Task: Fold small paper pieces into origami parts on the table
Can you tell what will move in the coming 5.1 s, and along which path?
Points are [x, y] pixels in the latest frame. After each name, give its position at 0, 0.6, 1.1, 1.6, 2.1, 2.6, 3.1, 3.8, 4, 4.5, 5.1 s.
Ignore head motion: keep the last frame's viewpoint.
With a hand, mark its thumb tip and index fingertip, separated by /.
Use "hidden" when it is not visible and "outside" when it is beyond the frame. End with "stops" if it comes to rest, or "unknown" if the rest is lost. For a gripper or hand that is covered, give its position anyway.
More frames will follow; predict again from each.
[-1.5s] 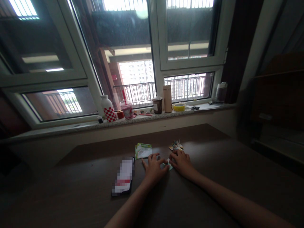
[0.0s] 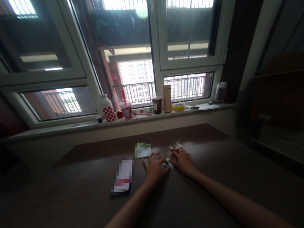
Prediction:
right hand: [170, 159]/[172, 159] [169, 159]/[173, 159] [173, 157]/[173, 158] [172, 158]/[173, 158] [171, 159]/[172, 159] [172, 158]/[172, 158] [171, 161]/[172, 159] [172, 163]/[172, 160] [171, 165]/[173, 160] stops

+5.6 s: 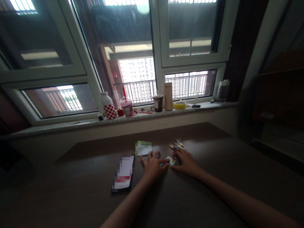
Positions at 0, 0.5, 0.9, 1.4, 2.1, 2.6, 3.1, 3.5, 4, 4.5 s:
right hand: [172, 166]/[173, 158] [172, 159]/[173, 157] [172, 163]/[173, 157] [171, 165]/[172, 159] [173, 159]/[174, 157] [173, 156]/[173, 156] [173, 156]/[173, 156] [172, 158]/[173, 157] [172, 165]/[172, 158] [171, 165]/[172, 159]

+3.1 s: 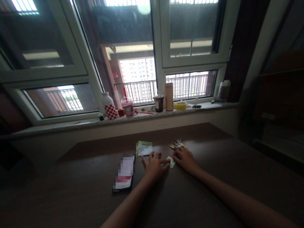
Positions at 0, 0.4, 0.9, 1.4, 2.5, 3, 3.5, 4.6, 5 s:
right hand: [174, 156]/[174, 156] [173, 159]/[174, 157] [173, 165]/[173, 158] [172, 166]/[173, 159] [172, 165]/[173, 159] [173, 160]/[174, 158] [174, 156]/[175, 156] [173, 161]/[169, 162] [174, 160]/[169, 162]

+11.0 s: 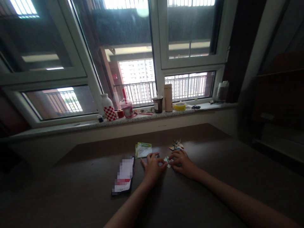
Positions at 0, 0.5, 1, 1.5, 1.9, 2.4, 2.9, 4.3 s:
right hand: [172, 167]/[167, 165] [171, 166]/[167, 165] [170, 165]/[167, 165] [171, 164]/[166, 164] [170, 164]/[166, 164] [170, 163]/[166, 164] [171, 162]/[167, 163] [170, 164]/[169, 159]

